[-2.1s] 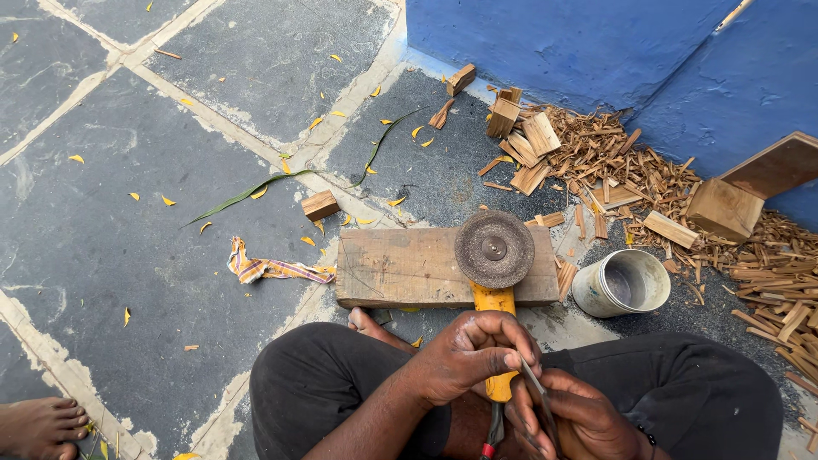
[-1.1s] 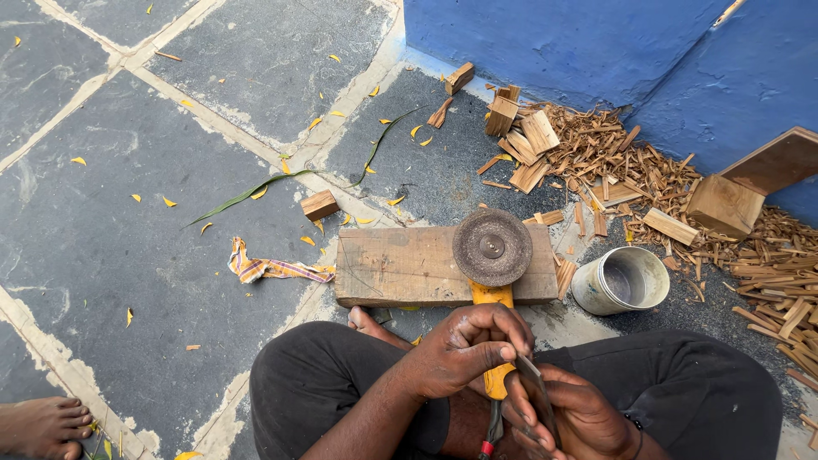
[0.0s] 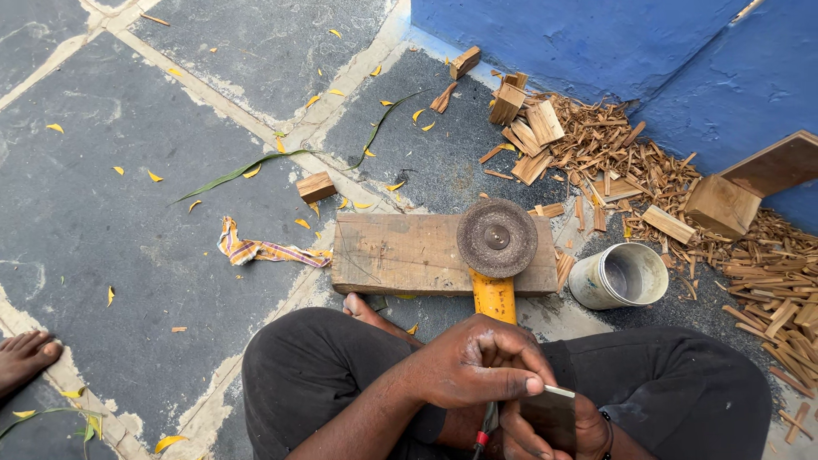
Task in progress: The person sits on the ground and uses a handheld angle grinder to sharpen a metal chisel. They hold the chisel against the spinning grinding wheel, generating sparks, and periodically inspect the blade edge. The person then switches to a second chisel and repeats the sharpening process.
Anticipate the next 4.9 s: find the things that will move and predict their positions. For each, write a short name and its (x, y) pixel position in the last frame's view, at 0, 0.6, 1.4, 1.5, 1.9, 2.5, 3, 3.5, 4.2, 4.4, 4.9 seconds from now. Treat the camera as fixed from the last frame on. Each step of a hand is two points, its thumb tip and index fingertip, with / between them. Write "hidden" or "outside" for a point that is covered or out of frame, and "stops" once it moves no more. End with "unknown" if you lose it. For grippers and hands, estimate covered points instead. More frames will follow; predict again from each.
dark steel chisel with metal-collared handle: (551, 422) (563, 413) (551, 364) (555, 354) (549, 350) (716, 233) (698, 249) (729, 239) (768, 257) stops
left hand: (535, 385)/(541, 389) (544, 419)/(583, 381) (533, 349)/(540, 300) (531, 334)/(529, 288) (535, 317)/(525, 282) (494, 292)/(476, 250) (475, 284)/(462, 261) (491, 297)/(494, 269) (61, 437)/(82, 233) outside (178, 261)/(217, 217)
right hand: (562, 390)/(543, 442) (576, 386)/(522, 404) (584, 328)/(541, 323) (574, 344)/(546, 319) (544, 352)/(538, 324) (697, 249)/(714, 212) (686, 264)/(704, 259) (717, 244)/(746, 245) (642, 240)/(654, 202) (638, 249)/(645, 218) (607, 236)/(607, 220)

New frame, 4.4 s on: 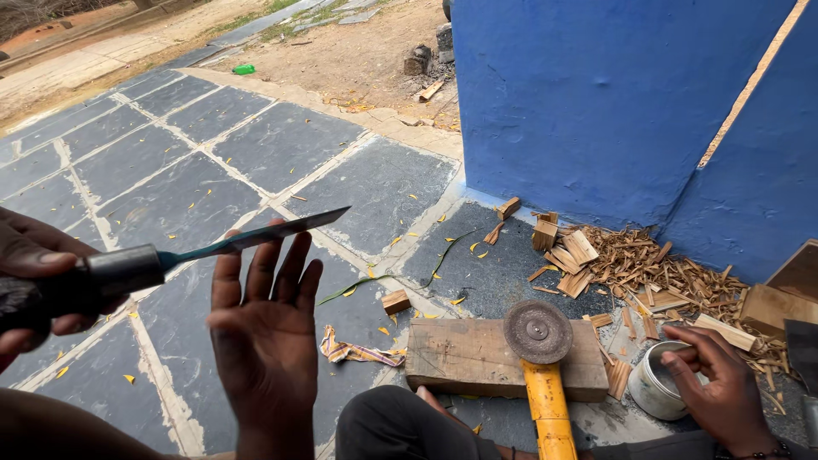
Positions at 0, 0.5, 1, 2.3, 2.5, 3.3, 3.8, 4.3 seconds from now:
teal chisel with dark wooden handle: (173, 261) (268, 309) (507, 368) (654, 413) (639, 410) (599, 435) (605, 448) (656, 427)
yellow angle grinder: (544, 381) (544, 381) (544, 381) (547, 386) (549, 381) (528, 356) (529, 360) (540, 383)
left hand: (217, 322)/(232, 239) (329, 314)/(345, 297) (503, 362)/(527, 362) (572, 404)/(561, 414) (575, 397)/(560, 402) (555, 366)/(555, 373) (559, 370)/(556, 376) (569, 401)/(564, 406)
right hand: (666, 357)/(666, 329) (647, 351)/(645, 336) (641, 376)/(636, 357) (682, 403)/(621, 392) (664, 400)/(613, 396) outside/(576, 426) outside/(591, 434) (678, 421)/(631, 386)

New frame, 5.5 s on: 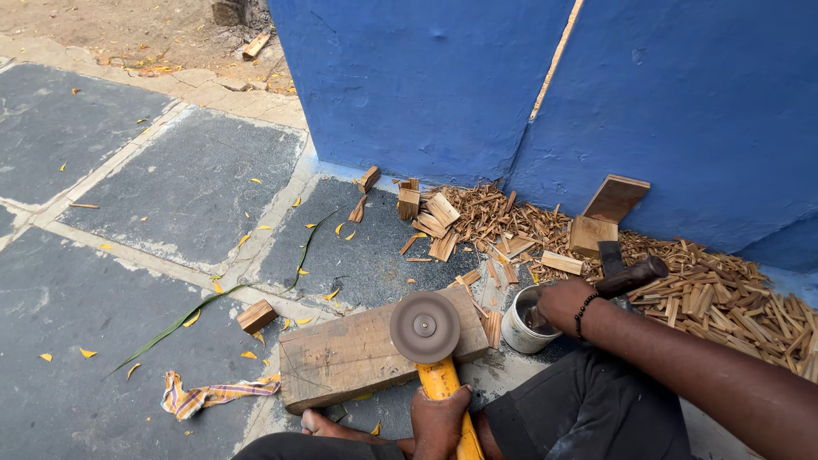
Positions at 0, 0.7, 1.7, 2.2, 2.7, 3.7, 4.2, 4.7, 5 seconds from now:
teal chisel with dark wooden handle: (594, 293) (594, 294) (631, 351) (580, 318) (554, 301) (550, 313) (553, 319) (557, 319) (553, 310)
right hand: (555, 316)/(555, 311) (551, 319)/(548, 311) (650, 311)/(578, 317) (515, 341)/(491, 289) (474, 335)/(461, 301) (469, 344)/(458, 311) (470, 354)/(463, 321) (474, 348)/(465, 315) (470, 339)/(463, 306)

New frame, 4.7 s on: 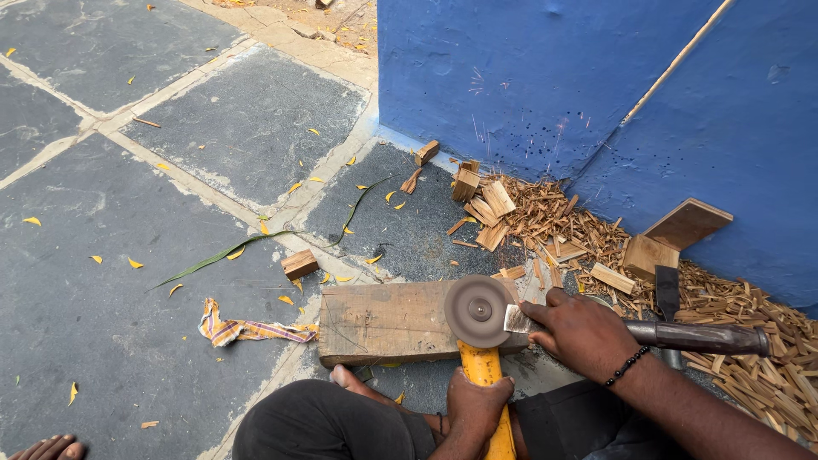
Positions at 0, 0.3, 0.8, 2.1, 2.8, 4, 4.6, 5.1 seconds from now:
teal chisel with dark wooden handle: (631, 331) (629, 321) (628, 328) (632, 330) (633, 350) (628, 364) (598, 412) (588, 417)
right hand: (532, 341)/(525, 307) (530, 331)/(525, 297) (528, 339)/(523, 303) (531, 336)/(527, 303) (529, 357)/(520, 316) (526, 370)/(517, 332) (603, 361)/(553, 387) (589, 361)/(563, 408)

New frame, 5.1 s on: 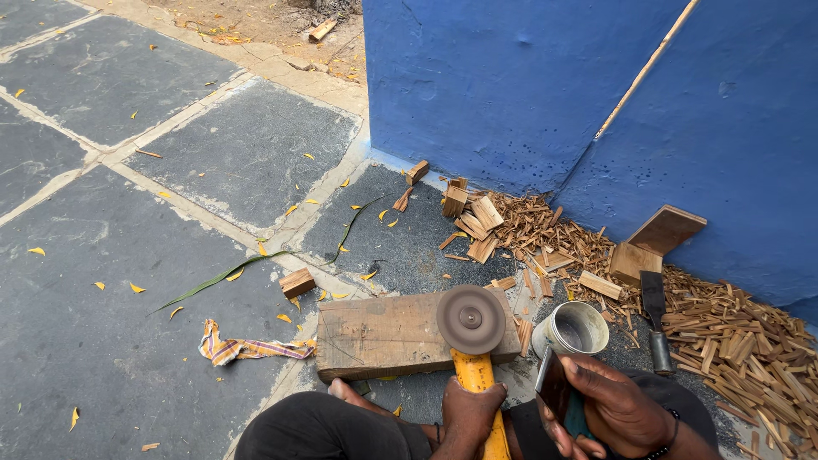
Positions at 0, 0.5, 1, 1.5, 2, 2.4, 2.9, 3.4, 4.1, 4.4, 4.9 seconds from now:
teal chisel with dark wooden handle: (573, 411) (565, 381) (577, 340) (616, 340) (616, 341) (615, 355) (618, 360) (617, 339) (614, 345) (613, 353) (615, 365)
right hand: (570, 359)/(549, 405) (544, 378)/(514, 367) (530, 358)/(518, 319) (524, 349)/(516, 315) (524, 349)/(517, 312) (520, 359)/(515, 322) (522, 364)/(515, 325) (525, 343)/(519, 309) (520, 351)/(514, 313) (518, 358)/(513, 321) (520, 372)/(512, 331)

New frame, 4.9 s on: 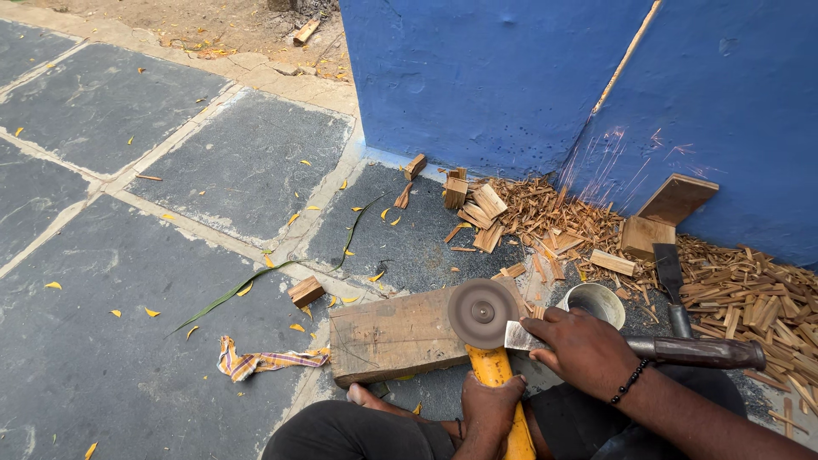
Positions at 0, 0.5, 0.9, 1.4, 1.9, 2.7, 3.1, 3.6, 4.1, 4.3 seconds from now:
teal chisel with dark wooden handle: (631, 346) (630, 318) (629, 326) (630, 346) (631, 325) (634, 348) (641, 321) (602, 367) (596, 367) (588, 350)
right hand: (534, 361)/(524, 320) (534, 328)/(527, 294) (533, 336)/(527, 300) (532, 359)/(522, 318) (534, 334)/(527, 298) (534, 361)/(527, 320) (539, 314)/(534, 283) (600, 322)/(567, 338) (582, 316)/(556, 316) (578, 302)/(552, 303)

